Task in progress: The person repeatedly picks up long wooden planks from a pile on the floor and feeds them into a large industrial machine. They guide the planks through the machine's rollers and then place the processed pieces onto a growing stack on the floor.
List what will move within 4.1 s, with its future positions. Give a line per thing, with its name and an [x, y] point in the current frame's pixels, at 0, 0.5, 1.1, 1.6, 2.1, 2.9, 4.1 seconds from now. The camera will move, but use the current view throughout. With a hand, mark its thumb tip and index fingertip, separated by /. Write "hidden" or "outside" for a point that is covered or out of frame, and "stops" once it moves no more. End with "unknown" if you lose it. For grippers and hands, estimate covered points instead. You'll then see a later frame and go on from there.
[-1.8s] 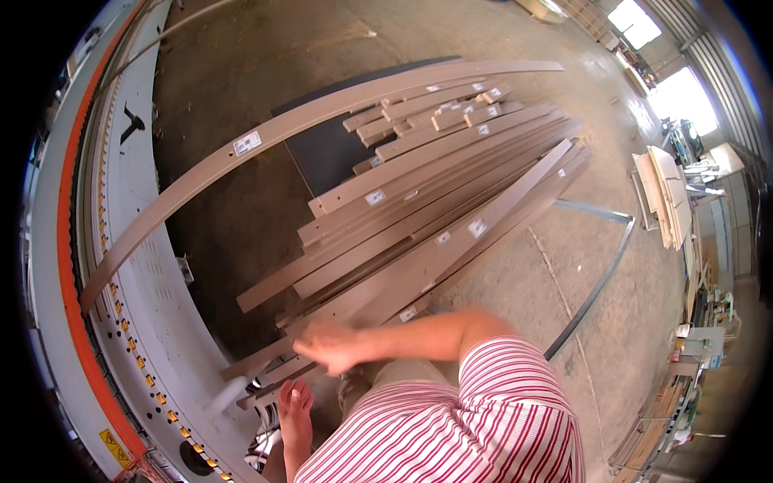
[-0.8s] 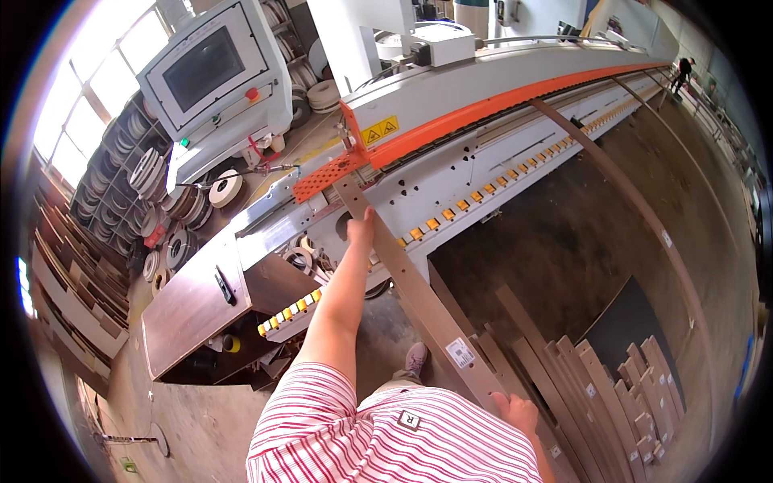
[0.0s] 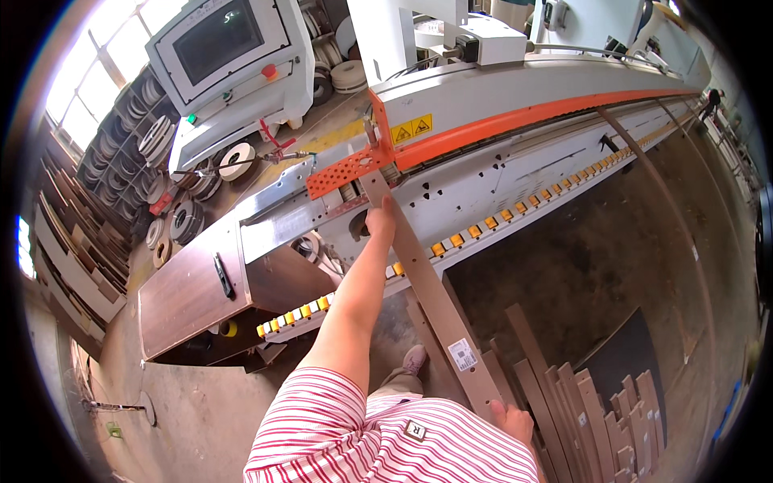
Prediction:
long brown wooden plank: [483, 392] [508, 384] [724, 219] stops
long brown wooden plank: hidden hidden [532, 437] [525, 430] [530, 439] [488, 410] [515, 371]
left hand: [388, 195]/[381, 213] [411, 184]/[404, 201] [430, 292]/[426, 281] [399, 359]/[400, 351] [451, 311]/[455, 308] [385, 205]/[395, 211] [411, 182]/[422, 193]
right hand: [493, 403]/[504, 416] [521, 388]/[530, 402] [497, 407]/[509, 399] [491, 384]/[503, 380] [478, 396]/[500, 377] [489, 414]/[499, 423] [522, 389]/[530, 398]

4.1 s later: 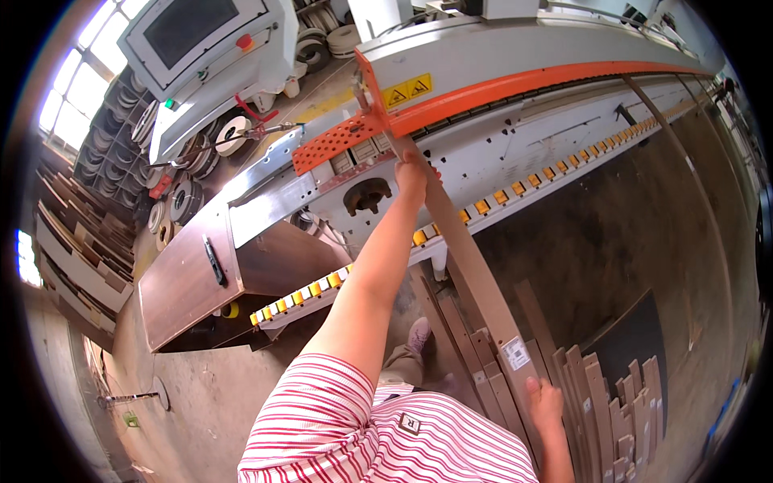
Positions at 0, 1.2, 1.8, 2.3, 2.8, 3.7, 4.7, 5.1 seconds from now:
long brown wooden plank: [522, 372] [736, 206] stops
long brown wooden plank: hidden [593, 455] [503, 443] [486, 410] [485, 399] [604, 371] [711, 291] [711, 291]
left hand: [406, 149]/[419, 161] [456, 353]/[455, 353] [385, 191]/[386, 196] [380, 173]/[392, 179] [376, 168]/[390, 177] [423, 151]/[422, 148] [460, 346]/[456, 347] [424, 244]/[425, 245]
right hand: [529, 380]/[537, 387] [490, 393]/[504, 383] [514, 442]/[516, 449] [501, 403]/[509, 415] [503, 396]/[512, 409] [554, 381]/[564, 380] [463, 374]/[480, 365] [501, 428]/[511, 420]

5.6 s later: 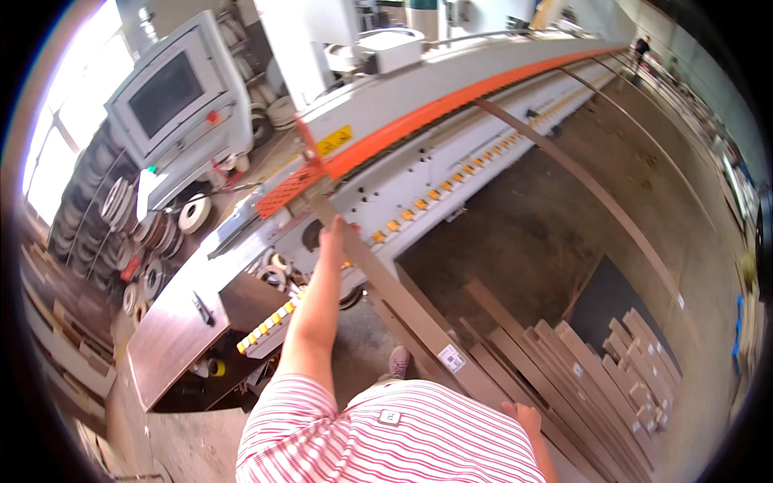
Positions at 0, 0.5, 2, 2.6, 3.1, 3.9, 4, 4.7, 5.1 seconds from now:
long brown wooden plank: [477, 384] [450, 359] [590, 175] stops
long brown wooden plank: hidden hidden [535, 386] [525, 400] [484, 386] [458, 358] [457, 358] [468, 356] [508, 346]
left hand: [340, 218]/[344, 224] [329, 210]/[335, 214] [376, 240]/[366, 228] [382, 335]/[384, 333] [365, 266]/[367, 271] [327, 208]/[334, 214] [327, 207]/[334, 213] [332, 202]/[338, 209] [355, 178]/[365, 186]
right hand: [504, 407]/[515, 419] [477, 378]/[493, 392] [489, 372]/[495, 367] [477, 373]/[484, 363] [478, 390]/[489, 385] [470, 369]/[487, 382] [470, 368]/[487, 381] [479, 358]/[496, 372] [506, 326]/[518, 329]

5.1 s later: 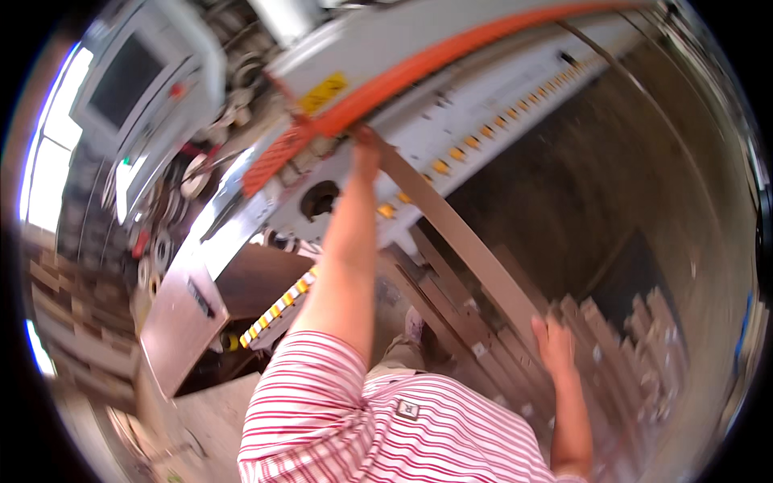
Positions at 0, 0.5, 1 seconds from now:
long brown wooden plank: [531, 326] [575, 300] [575, 300]
long brown wooden plank: hidden [521, 399] [548, 423]
left hand: [366, 129]/[380, 137] [362, 212]/[358, 197] [407, 255]/[405, 235]
right hand: [535, 324]/[547, 325] [484, 376]/[494, 368] [476, 366]/[485, 354]

